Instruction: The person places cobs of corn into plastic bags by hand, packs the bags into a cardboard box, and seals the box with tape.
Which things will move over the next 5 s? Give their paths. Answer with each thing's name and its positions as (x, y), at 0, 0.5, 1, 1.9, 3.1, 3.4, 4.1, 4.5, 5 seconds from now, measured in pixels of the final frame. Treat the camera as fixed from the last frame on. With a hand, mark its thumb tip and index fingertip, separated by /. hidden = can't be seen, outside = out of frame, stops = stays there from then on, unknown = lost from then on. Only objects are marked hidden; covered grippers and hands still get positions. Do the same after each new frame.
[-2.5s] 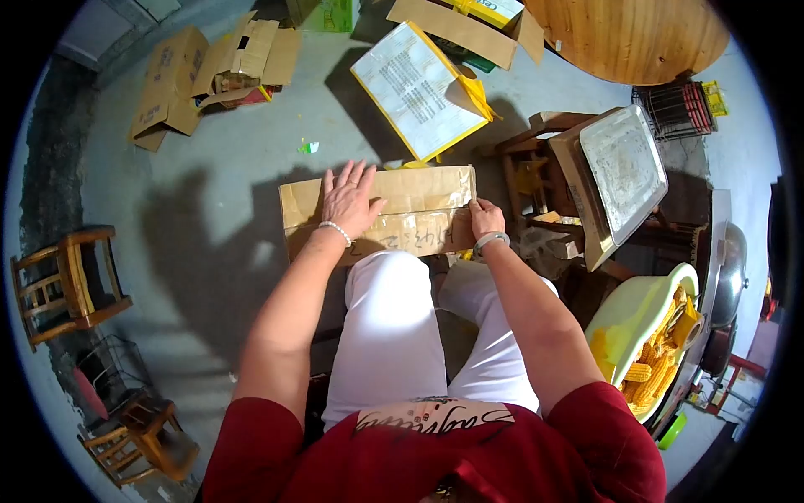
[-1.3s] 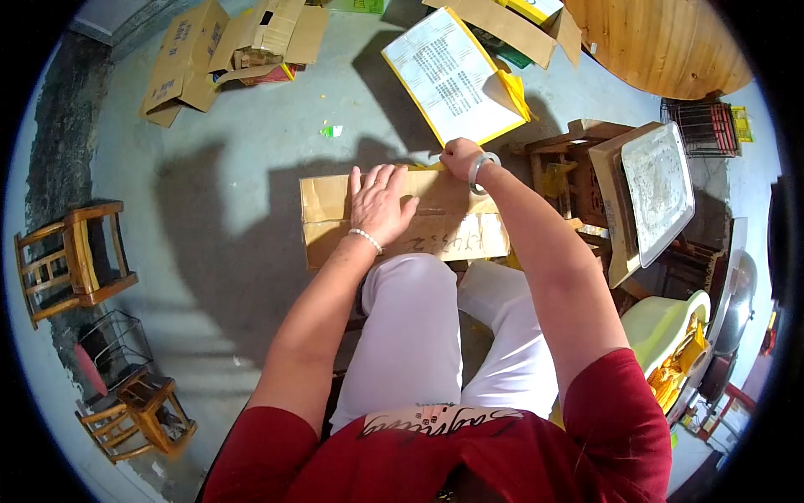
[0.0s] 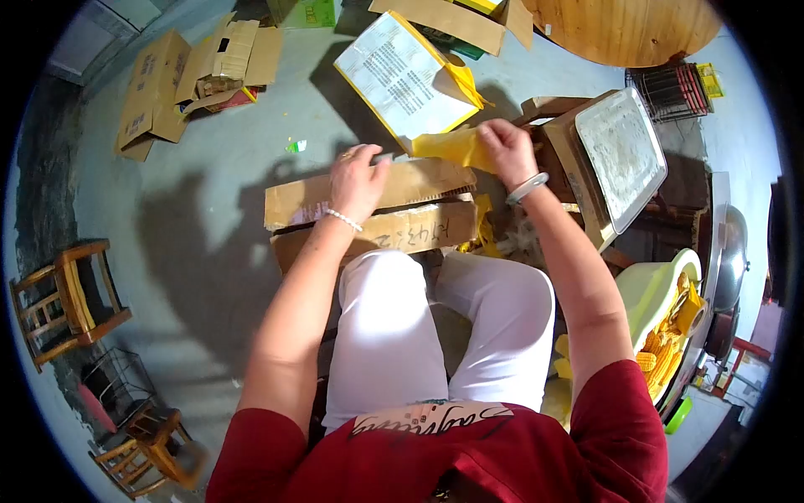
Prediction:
long yellow tape strip: (450, 148) (423, 167) (409, 173) (420, 139) (376, 169) (377, 171) (371, 167) (408, 174) (416, 175)
small yellow tape scrap: hidden hidden hidden hidden (508, 201) (507, 152) hidden hidden hidden
left hand: (385, 163)/(377, 153) (392, 180)/(391, 185) (396, 189)/(402, 171) (413, 181)/(419, 160) (349, 172)/(352, 167) (353, 181)/(355, 172) (361, 185)/(358, 179) (379, 213)/(385, 207) (358, 222)/(368, 210)
right hand: (479, 130)/(478, 131) (419, 200)/(429, 194) (420, 193)/(430, 176) (428, 155)/(427, 155) (513, 196)/(519, 195) (505, 176)/(506, 176) (482, 151)/(482, 141) (429, 164)/(410, 147) (483, 149)/(471, 136)

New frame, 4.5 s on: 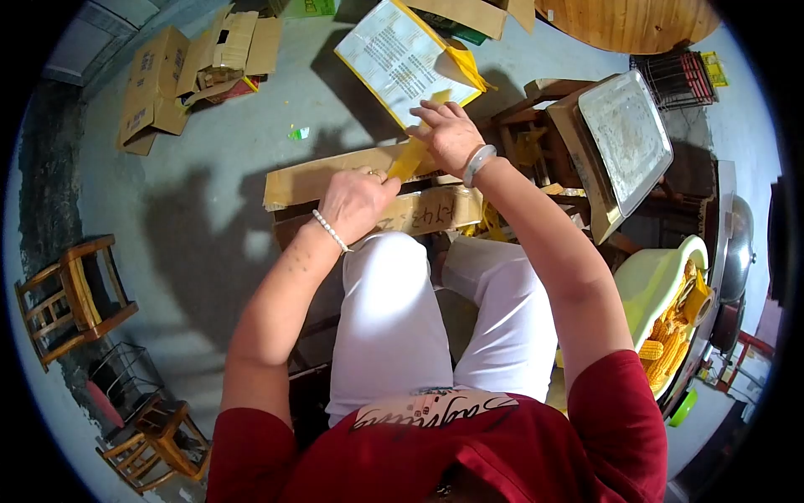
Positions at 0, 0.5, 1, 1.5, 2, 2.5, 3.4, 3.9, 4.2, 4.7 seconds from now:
long yellow tape strip: (410, 153) (417, 154) (387, 159) (357, 174) (363, 187) (364, 194) (372, 191) stops
left hand: (381, 193)/(387, 187) (359, 202)/(369, 190) (298, 197)/(303, 165) (262, 195)/(266, 193) (281, 200)/(281, 201) (289, 213)/(284, 198) (299, 208)/(289, 207) (297, 207)/(300, 192) (300, 216)/(301, 203) (308, 230)/(296, 205)
right hand: (431, 144)/(411, 128) (485, 129)/(473, 117) (480, 136)/(473, 130) (454, 136)/(450, 144) (448, 159)/(447, 164) (447, 169)/(445, 161) (455, 174)/(461, 171) (458, 175)/(470, 173) (461, 179)/(468, 175) (468, 181)/(473, 178)

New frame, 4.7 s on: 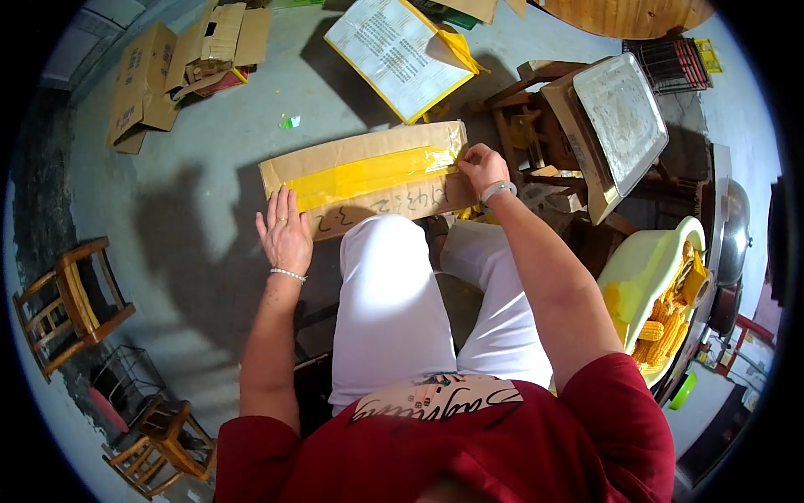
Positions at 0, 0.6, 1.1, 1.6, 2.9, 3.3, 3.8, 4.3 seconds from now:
left hand: (303, 217)/(290, 192) (304, 215)/(292, 191) (311, 199)/(288, 182) (310, 202)/(290, 185) (305, 205)/(290, 188) (303, 208)/(287, 191) (356, 200)/(349, 169) (307, 231)/(281, 196)
right hand: (463, 163)/(468, 159) (461, 149)/(474, 159) (457, 172)/(477, 162) (415, 205)/(391, 188) (436, 189)/(435, 154) (403, 197)/(400, 163) (426, 192)/(425, 160) (425, 198)/(423, 163)

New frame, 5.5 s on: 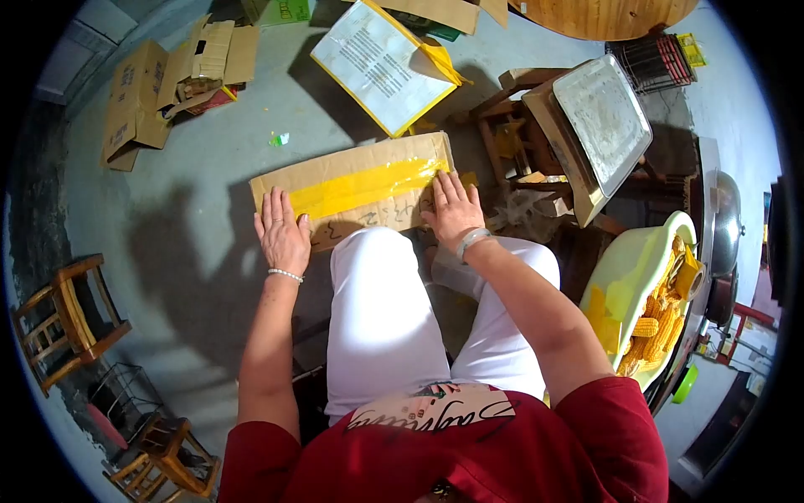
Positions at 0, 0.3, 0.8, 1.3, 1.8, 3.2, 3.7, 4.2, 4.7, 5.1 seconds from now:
brown cardboard box with handwriting: (356, 190) (356, 189) (365, 187) (371, 185) (422, 196) (402, 204) stops
long yellow tape strip: (358, 187) (358, 187) (365, 182) (365, 179) (408, 186) (385, 195) stops
tangled piece of yellow tape: (601, 318) (601, 318) (601, 318) (601, 318) (601, 318) (606, 346) (597, 343) (600, 334) (610, 330) (611, 324)
left hand: (304, 217)/(282, 192) (306, 221)/(288, 193) (330, 221)/(338, 193) (327, 218)/(337, 197) (363, 197)/(366, 173) (595, 328)/(620, 310) (595, 304)/(588, 300) (591, 289)/(596, 281) (593, 346)/(584, 332) (592, 325)/(587, 320)
right hand: (430, 212)/(440, 176) (448, 206)/(453, 174) (480, 241)/(480, 225) (662, 245)/(663, 230) (680, 275)/(679, 266) (619, 348)/(622, 341) (618, 360)/(618, 355) (624, 347)/(624, 344) (641, 331)/(638, 326) (656, 318)/(651, 316)

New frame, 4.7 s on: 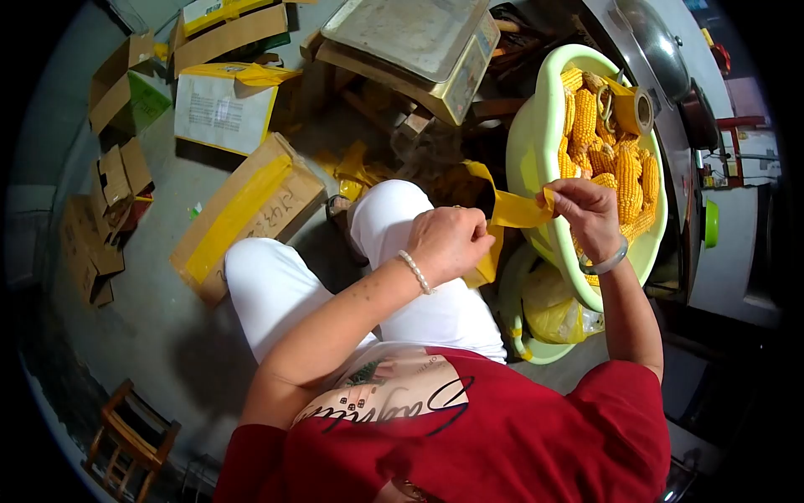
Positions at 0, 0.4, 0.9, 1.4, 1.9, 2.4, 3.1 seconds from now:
tangled piece of yellow tape: (500, 216) (491, 209) (501, 200) (430, 255) (435, 268) (418, 215) (404, 224)
left hand: (496, 245)/(477, 234) (469, 222)/(462, 220) (476, 219)/(468, 210) (434, 229)/(445, 237) (349, 109)/(381, 136) (397, 224)/(398, 213) (419, 221)/(415, 209)
right hand: (552, 196)/(545, 191) (569, 169)/(562, 170) (572, 155)/(567, 158) (587, 164)/(560, 128) (445, 232)/(447, 239) (449, 203)/(442, 196) (422, 209)/(415, 195)

